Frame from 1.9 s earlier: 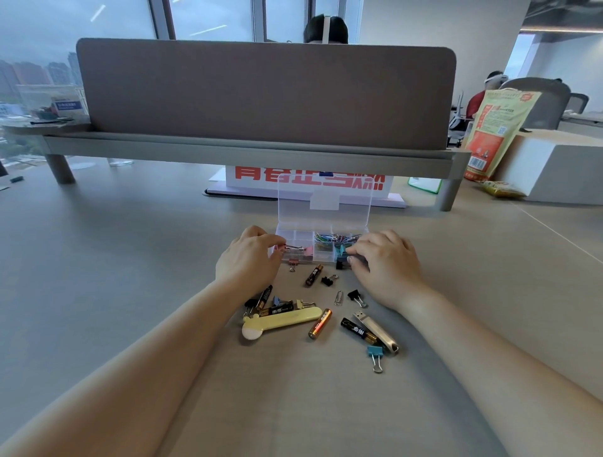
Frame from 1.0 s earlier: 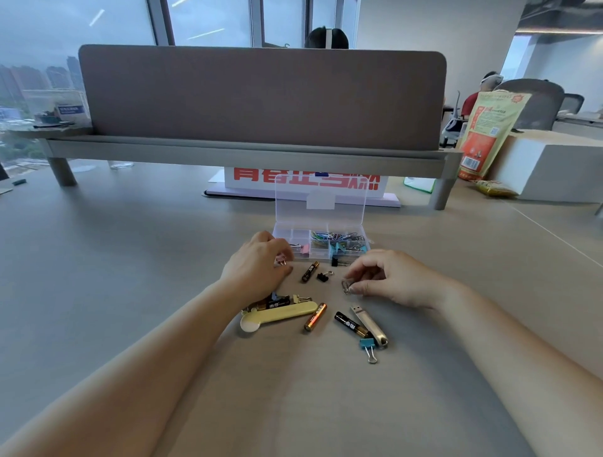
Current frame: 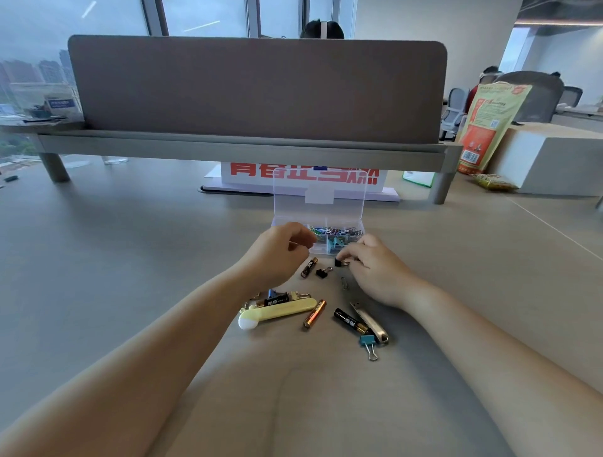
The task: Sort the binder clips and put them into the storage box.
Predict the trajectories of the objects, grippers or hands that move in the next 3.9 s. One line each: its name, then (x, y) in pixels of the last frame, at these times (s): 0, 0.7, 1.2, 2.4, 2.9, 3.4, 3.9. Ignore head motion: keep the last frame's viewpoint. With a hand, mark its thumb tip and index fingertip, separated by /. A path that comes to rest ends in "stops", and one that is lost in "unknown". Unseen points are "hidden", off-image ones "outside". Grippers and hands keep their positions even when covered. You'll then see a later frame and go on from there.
teal binder clip: (368, 344) (368, 344) (368, 344) (347, 324) (354, 264) (333, 259) hidden
small black binder clip: (323, 272) (327, 270) (326, 253) hidden hidden hidden hidden
black binder clip: (340, 262) (344, 266) (355, 248) hidden hidden hidden hidden
small yellow binder clip: (298, 296) (298, 296) (298, 296) hidden (303, 294) (258, 240) hidden
left hand: (305, 245)/(317, 235) (331, 262)/(326, 248) (329, 249)/(323, 252) (308, 286)/(300, 281) (307, 288)/(296, 288) (256, 238)/(263, 246) (256, 274)/(247, 272)
right hand: (349, 257)/(333, 257) (343, 261)/(341, 252) (356, 245)/(355, 245) (344, 334)/(341, 321) (354, 263)/(357, 279) (318, 247)/(319, 255) (262, 291)/(268, 284)

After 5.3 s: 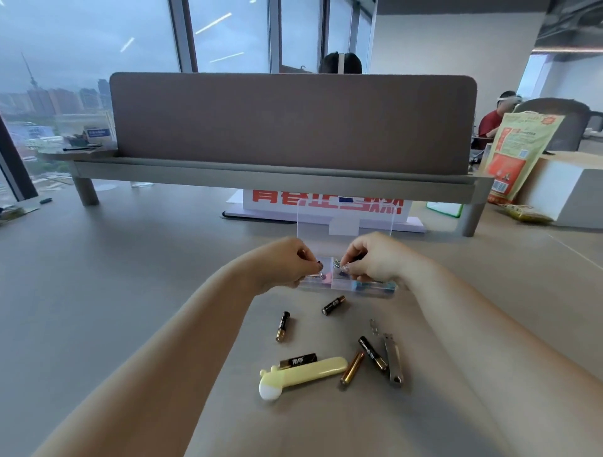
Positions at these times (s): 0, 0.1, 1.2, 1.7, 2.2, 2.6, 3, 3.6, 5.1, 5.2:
left hand: (321, 266)/(315, 274) (326, 259)/(321, 265) (322, 257)/(333, 249) (321, 251)/(325, 245) (343, 246)/(336, 262) (356, 266)/(348, 270) (345, 254)/(342, 254) (342, 272)/(345, 269) (338, 245)/(336, 243) (339, 253)/(342, 253)
right hand: (346, 267)/(344, 268) (347, 265)/(343, 265) (347, 274)/(331, 260) (340, 256)/(332, 250) (349, 257)/(345, 254) (356, 249)/(353, 253) (349, 262)/(346, 259) (346, 267)/(339, 269) (345, 265)/(344, 264) (350, 255)/(349, 254)

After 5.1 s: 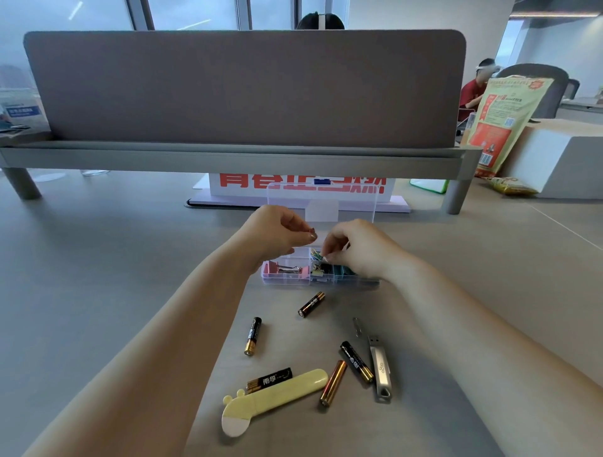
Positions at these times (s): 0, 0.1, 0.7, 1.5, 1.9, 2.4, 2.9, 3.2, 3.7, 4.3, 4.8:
silver paper clip: (358, 326) (358, 326) (358, 326) (358, 326) hidden hidden hidden hidden (370, 245) hidden hidden
left hand: (314, 235)/(311, 234) (316, 245)/(319, 244) (323, 253)/(337, 253) (326, 259)/(330, 260) (325, 261)/(329, 261) (327, 260)/(328, 259) (330, 267)/(332, 261) (330, 264)/(330, 263) (332, 262)/(336, 263) (327, 266)/(327, 254) (320, 266)/(321, 260)
right hand: (324, 257)/(322, 256) (329, 246)/(328, 245) (335, 236)/(332, 239) (337, 254)/(339, 254) (348, 330)/(369, 324) (355, 321)/(360, 323) (354, 319)/(360, 322) (353, 318)/(361, 321) (372, 248)/(375, 249) (346, 253)/(334, 248) (329, 263)/(325, 261)

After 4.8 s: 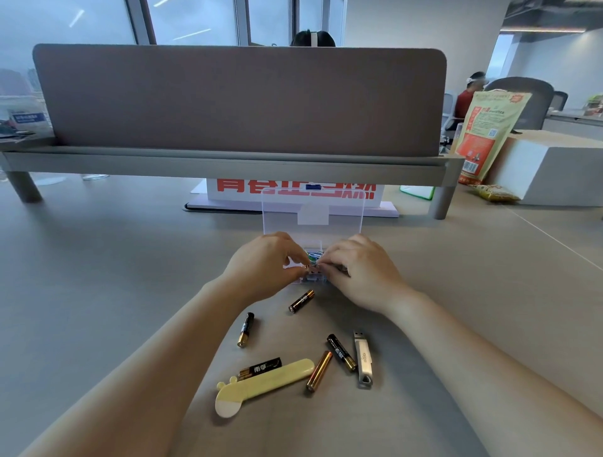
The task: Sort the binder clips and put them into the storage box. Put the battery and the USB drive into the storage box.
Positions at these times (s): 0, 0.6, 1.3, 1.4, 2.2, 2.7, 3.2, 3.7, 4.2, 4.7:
gold and red battery: (319, 371) (319, 371) (319, 371) (319, 371) (319, 371) (319, 371) (319, 371) (326, 348) (307, 319) (269, 251)
left hand: (310, 265)/(312, 260) (308, 262)/(314, 261) (297, 264)/(308, 257) (288, 269)/(297, 258) (259, 308)/(249, 319) (288, 338)/(266, 335) (276, 307)/(273, 305) (326, 329)/(305, 316) (308, 305)/(288, 310) (268, 243)/(261, 245)
right hand: (319, 262)/(315, 262) (323, 270)/(324, 273) (333, 269)/(320, 263) (331, 275)/(319, 269) (321, 311)/(333, 317) (302, 310)/(312, 309) (308, 300)/(319, 283) (340, 268)/(341, 285) (327, 255)/(333, 279) (296, 240)/(295, 240)

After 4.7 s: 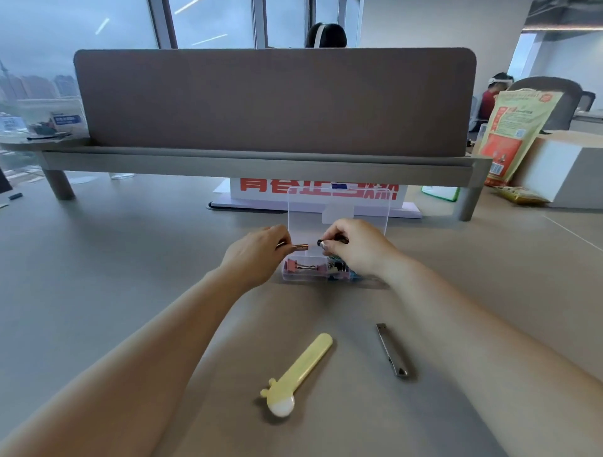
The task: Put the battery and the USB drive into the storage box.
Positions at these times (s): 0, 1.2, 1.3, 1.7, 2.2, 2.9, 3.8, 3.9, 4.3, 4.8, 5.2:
yellow giraffe-shaped cutter: (299, 374) (299, 374) (299, 374) (299, 374) (299, 374) (299, 374) (299, 374) (299, 374) (331, 338) (313, 230) (312, 226)
silver USB drive: (392, 351) (392, 351) (392, 351) (392, 351) (392, 351) (392, 351) (392, 351) (392, 351) (371, 317) (370, 269) (369, 241)
left hand: (295, 240)/(287, 242) (282, 233)/(276, 228) (285, 235)/(281, 231) (308, 246)/(308, 248) (283, 234)/(295, 236) (298, 240)/(308, 230) (331, 338)/(293, 332) (337, 381)/(291, 353) (330, 334)/(312, 335) (308, 237)/(304, 233) (303, 221)/(305, 207)
right hand: (323, 238)/(321, 238) (294, 244)/(288, 244) (304, 237)/(292, 238) (325, 240)/(318, 249) (315, 248)/(314, 266) (326, 238)/(311, 241) (353, 318)/(374, 310) (357, 337)/(379, 321) (367, 313)/(365, 309) (368, 253)/(365, 250) (365, 241)/(359, 237)

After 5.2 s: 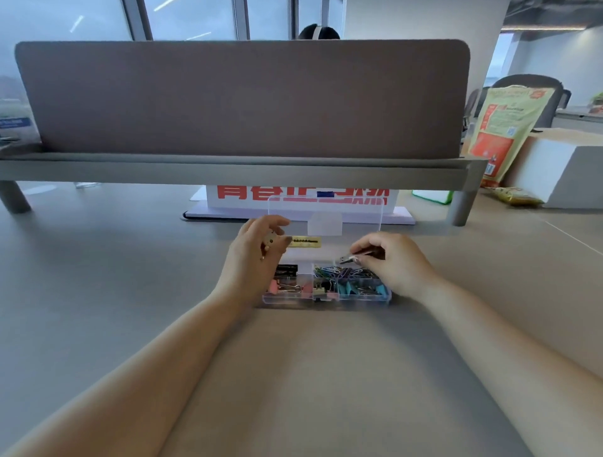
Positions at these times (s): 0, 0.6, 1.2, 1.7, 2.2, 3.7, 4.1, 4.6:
yellow giraffe-shaped cutter: (295, 242) (297, 259) (303, 262) stops
silver USB drive: (360, 255) (354, 262) (349, 261) (351, 264) hidden (347, 261) (350, 263) hidden
left hand: (285, 236)/(287, 220) (271, 246)/(284, 241) (285, 254)/(290, 257) (288, 254)/(292, 257) (289, 256)/(290, 254) (292, 257)/(294, 258) stops
right hand: (355, 256)/(349, 251) (367, 255)/(347, 261) (364, 254)/(350, 258) (354, 256)/(344, 261) (343, 256)/(353, 280) (350, 258)/(338, 266) (353, 263)/(339, 267) (357, 253)/(354, 259)

